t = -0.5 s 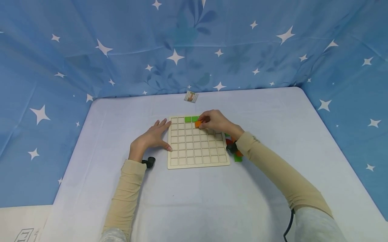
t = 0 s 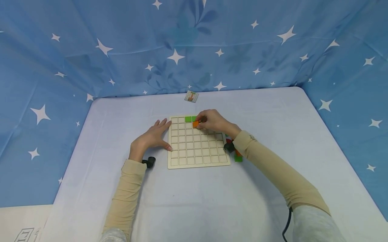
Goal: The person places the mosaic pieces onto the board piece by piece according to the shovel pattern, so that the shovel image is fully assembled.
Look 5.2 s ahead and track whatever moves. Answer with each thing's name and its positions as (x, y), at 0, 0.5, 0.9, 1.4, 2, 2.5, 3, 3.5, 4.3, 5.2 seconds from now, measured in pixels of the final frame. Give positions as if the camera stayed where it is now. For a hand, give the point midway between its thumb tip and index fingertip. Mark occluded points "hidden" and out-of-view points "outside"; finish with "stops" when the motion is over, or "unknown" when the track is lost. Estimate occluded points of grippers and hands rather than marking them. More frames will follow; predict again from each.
orange square tile: (235, 140) (235, 140) (235, 140) (235, 140) (235, 140) (235, 140) (235, 140) (235, 138) (235, 138) (227, 131)
right hand: (199, 124) (199, 125) (200, 124) (208, 124) (218, 130) (227, 131) (233, 135) (237, 139) (237, 137) (231, 131)

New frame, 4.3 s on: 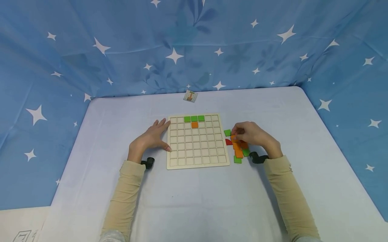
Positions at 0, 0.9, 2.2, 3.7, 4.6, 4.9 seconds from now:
orange square tile: (234, 138) (226, 131) (208, 129) (195, 131) stops
right hand: (237, 137) (231, 131) (213, 129) (197, 131) (200, 131) (202, 132)

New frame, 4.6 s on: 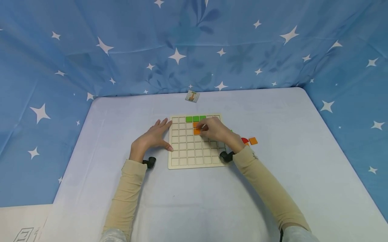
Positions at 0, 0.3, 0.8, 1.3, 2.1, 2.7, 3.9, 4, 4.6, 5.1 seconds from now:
orange square tile: (253, 141) (253, 141) (253, 141) (253, 141) (253, 141) (253, 140) (251, 137) (251, 136) (241, 131) (229, 130)
right hand: (202, 131) (204, 132) (212, 133) (222, 132) (244, 132) (255, 139) (255, 135) (254, 134) (246, 131) (234, 131)

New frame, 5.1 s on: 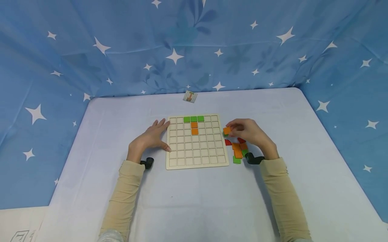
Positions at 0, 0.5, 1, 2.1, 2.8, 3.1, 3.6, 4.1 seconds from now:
orange square tile: (227, 130) (216, 130) (209, 132) (197, 137) stops
right hand: (232, 131) (220, 130) (212, 133) (202, 137) (198, 138) (198, 138) (199, 139) (203, 138)

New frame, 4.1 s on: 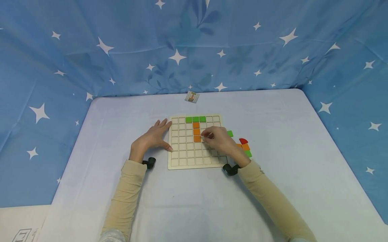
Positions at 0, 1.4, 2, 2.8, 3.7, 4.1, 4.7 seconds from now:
orange square tile: (240, 155) (240, 155) (240, 154) (239, 152) (236, 150) (235, 150) (229, 147)
right hand: (205, 138) (234, 147) (242, 155) (241, 153) (241, 149) (240, 150) (233, 147)

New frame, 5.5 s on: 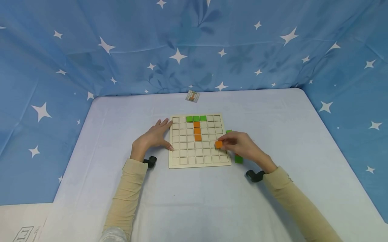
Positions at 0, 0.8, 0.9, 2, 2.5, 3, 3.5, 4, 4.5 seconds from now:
orange square tile: (219, 145) (209, 143) (207, 143) (199, 144) stops
right hand: (223, 145) (213, 144) (212, 144) (202, 144) (201, 145) (202, 146) (205, 146) (215, 147) (217, 148)

